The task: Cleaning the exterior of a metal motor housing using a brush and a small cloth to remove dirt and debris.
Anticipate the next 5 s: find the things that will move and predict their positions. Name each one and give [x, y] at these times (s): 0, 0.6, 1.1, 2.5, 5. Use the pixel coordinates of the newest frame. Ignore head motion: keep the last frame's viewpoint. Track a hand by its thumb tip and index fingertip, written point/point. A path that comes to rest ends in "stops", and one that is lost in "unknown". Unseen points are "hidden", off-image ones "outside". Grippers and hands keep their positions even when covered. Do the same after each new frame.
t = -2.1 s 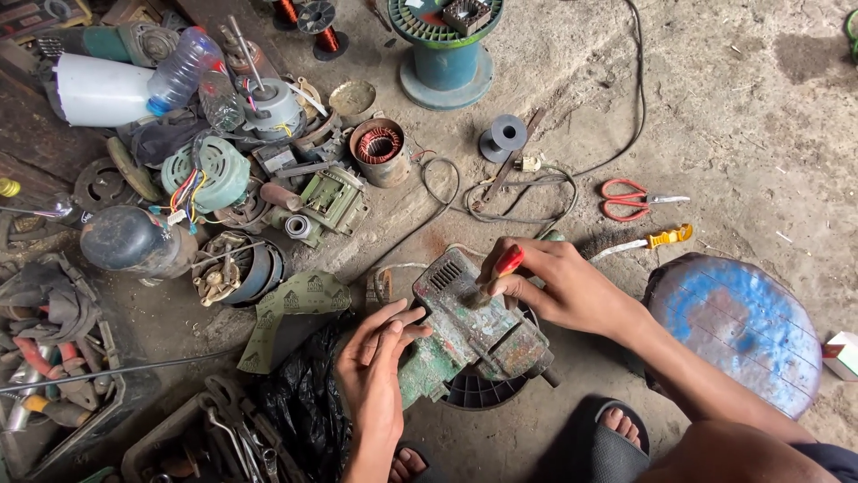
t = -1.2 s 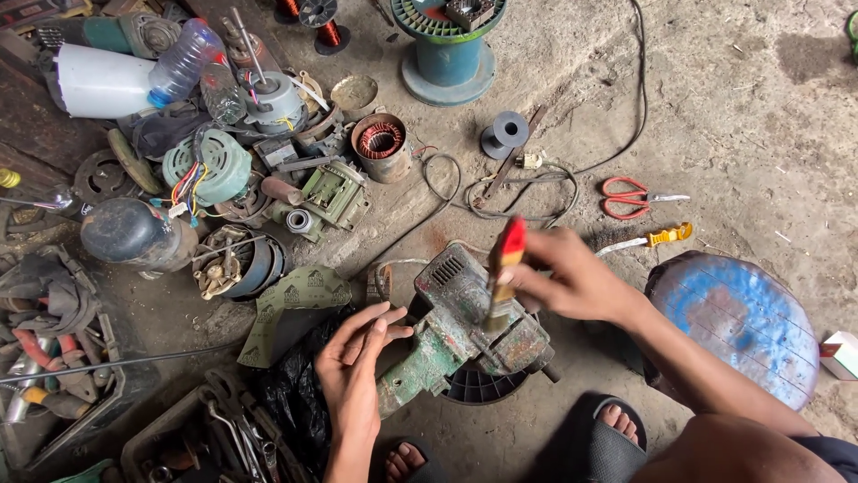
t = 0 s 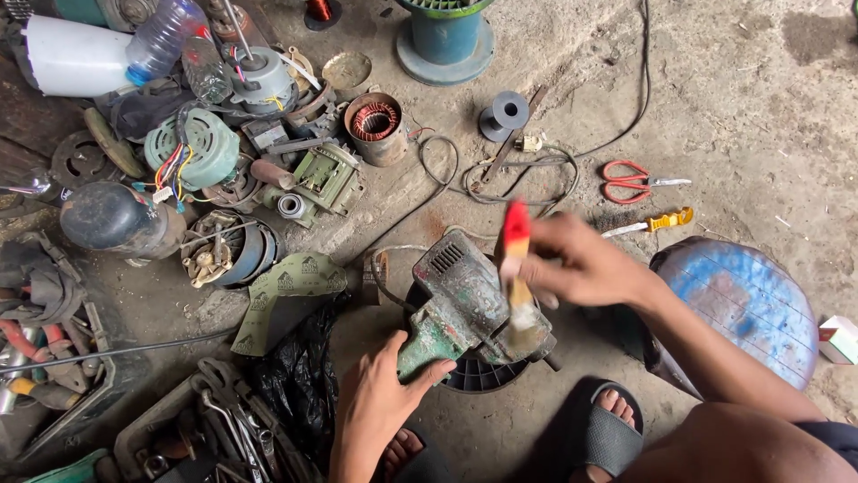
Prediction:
paint-flecked green metal drill motor housing: [472, 302] [470, 325] [473, 312] [475, 286] [483, 292]
paintbrush with red-tipped handle: [517, 275] [476, 284] [452, 272] [594, 266] [529, 268]
left hand: [451, 366]/[401, 338] [453, 368]/[410, 351] [467, 374]/[412, 338] [452, 373]/[402, 351] [460, 373]/[412, 361]
right hand: [510, 278]/[508, 282] [466, 298]/[457, 285] [450, 268]/[451, 259] [594, 263]/[606, 251] [542, 325]/[534, 316]

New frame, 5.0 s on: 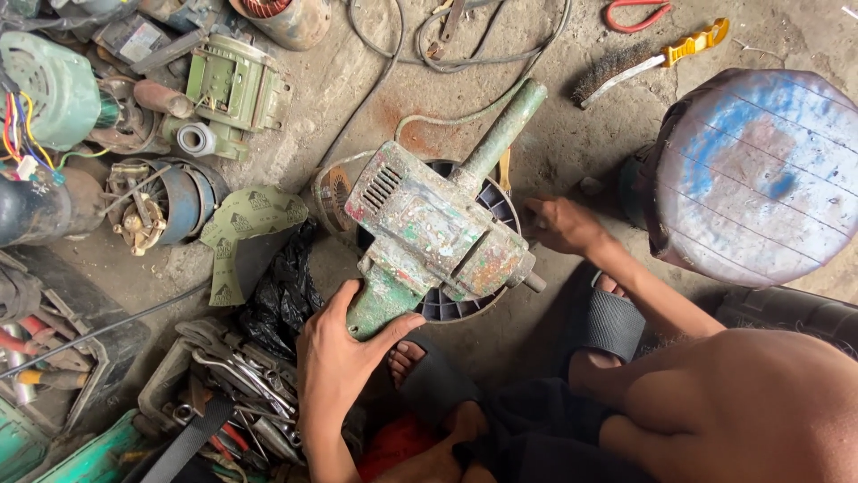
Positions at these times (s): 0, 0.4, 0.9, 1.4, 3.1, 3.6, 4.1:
paint-flecked green metal drill motor housing: [429, 231] [433, 228] [430, 224] [407, 255] [423, 248] stops
small torn green-backed sandpaper scrap: hidden [615, 173] [707, 95] [739, 191] [688, 237] stops
left hand: [423, 320]/[370, 312] [426, 321]/[371, 311] [418, 317]/[365, 309] [382, 349]/[339, 324] [207, 297]/[216, 282] [154, 312]/[153, 297] [168, 330]/[178, 310]
right hand: [537, 220]/[528, 211] [623, 178]/[638, 166] [704, 117]/[731, 95] [744, 211]/[760, 174] [622, 164]/[603, 143] unknown

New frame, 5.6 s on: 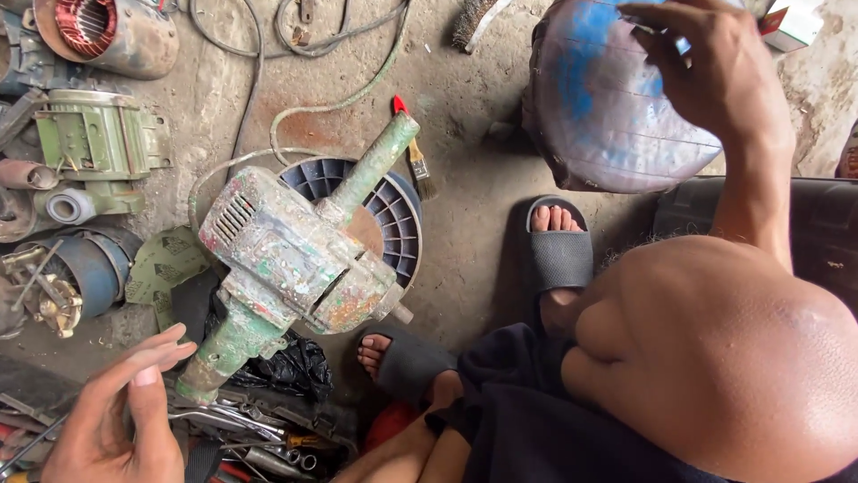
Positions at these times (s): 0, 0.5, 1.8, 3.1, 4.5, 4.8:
small gray abrasive cloth piece: hidden hidden [417, 156] [249, 283] [187, 289] [204, 291]
left hand: [155, 376]/[160, 364] [162, 373]/[169, 362] [209, 373]/[219, 354] [231, 287]/[234, 262] [183, 309]/[170, 292] [199, 318]/[182, 301]
right hand: [643, 41]/[630, 13] [485, 187]/[475, 150] [432, 164]/[464, 154] [263, 286]/[245, 283] [215, 289]/[165, 251] [226, 284]/[213, 271]

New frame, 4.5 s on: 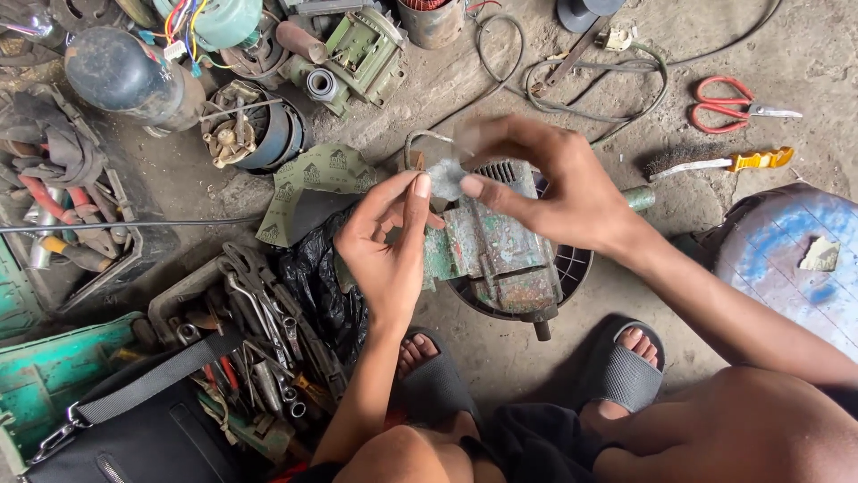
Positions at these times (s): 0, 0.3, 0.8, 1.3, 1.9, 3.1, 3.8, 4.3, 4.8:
paint-flecked green metal drill motor housing: [499, 244] [499, 244] [499, 244] [499, 244] [499, 244] [499, 244] [506, 227] stops
small gray abrasive cloth piece: [446, 180] [467, 188] [474, 196] [473, 199] [464, 183] [500, 218] [631, 173] [564, 215] [552, 212]
left hand: [430, 191]/[422, 175] [450, 203]/[443, 185] [459, 212]/[453, 192] [461, 214]/[447, 178] [462, 211]/[457, 202] [463, 237]/[473, 232] [445, 252]/[415, 216] [486, 310]/[419, 207] [502, 300]/[419, 218]
right hand: [473, 192]/[464, 145] [486, 193]/[485, 179] [491, 203]/[493, 185] [502, 205]/[493, 194] [493, 199]/[490, 192] [509, 239]/[517, 226] [635, 167]/[638, 151] [557, 225]/[561, 210] [545, 228]/[559, 218]

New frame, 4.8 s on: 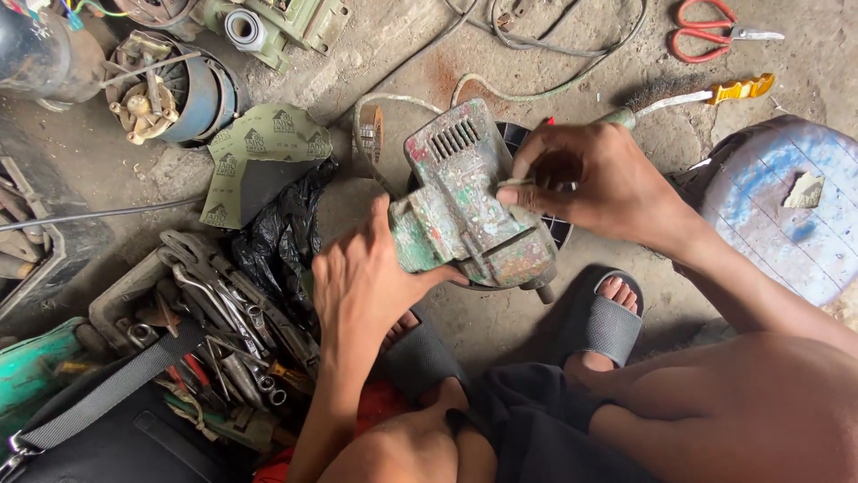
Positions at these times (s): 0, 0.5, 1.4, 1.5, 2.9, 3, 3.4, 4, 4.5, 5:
paint-flecked green metal drill motor housing: [469, 199] [471, 198] [474, 203] [475, 203] [469, 189] [454, 191] [462, 203] [472, 213] [475, 222] [479, 223]
small gray abrasive cloth piece: [513, 184] [498, 180] [476, 179] [456, 163] [461, 220] [413, 184] [422, 174] [423, 152] [406, 149] [417, 155]
left hand: [468, 280]/[369, 200] [480, 270]/[398, 267] [485, 269]/[400, 268] [485, 266]/[402, 267] [461, 314]/[434, 294] [462, 308]/[431, 291] [477, 287]/[426, 283] [476, 278]/[377, 164] [486, 275]/[389, 168] [481, 274]/[389, 167]
right hand: [507, 202]/[522, 190] [498, 193]/[533, 189] [472, 186]/[507, 185] [459, 178]/[495, 169] [463, 224]/[484, 218] [421, 193]/[449, 191] [428, 181]/[460, 167] [433, 166]/[464, 162] [411, 153]/[435, 146] [414, 162]/[441, 159]

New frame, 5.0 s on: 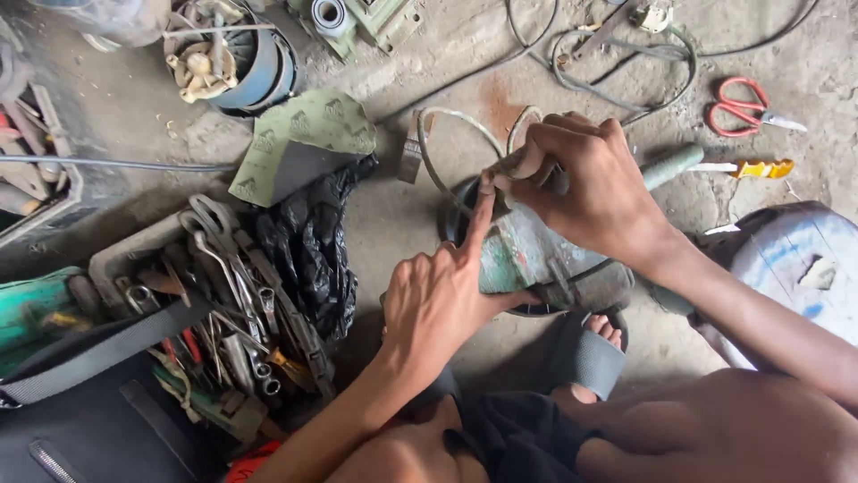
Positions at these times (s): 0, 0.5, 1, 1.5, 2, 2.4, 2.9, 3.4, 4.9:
paint-flecked green metal drill motor housing: [539, 244] [543, 239] [533, 233] [540, 230] [532, 209] [533, 206] [522, 216] [518, 212] [512, 223]
small gray abrasive cloth piece: [507, 166] [493, 164] [495, 157] [537, 200] [563, 273] [546, 245] [514, 236] [495, 212] [483, 218]
left hand: [536, 296]/[473, 171] [538, 295]/[470, 200] [537, 294]/[466, 207] [536, 298]/[460, 212] [542, 294]/[455, 215] [543, 295]/[457, 218] [543, 296]/[457, 213] [536, 292]/[459, 211] [534, 298]/[454, 204]
right hand: [500, 172]/[533, 176] [494, 171]/[526, 175] [500, 162]/[531, 162] [534, 222]/[579, 223] [560, 269]/[602, 271] [542, 254]/[584, 262] [527, 250]/[554, 247] [500, 226]/[533, 221] [490, 237]/[531, 237]

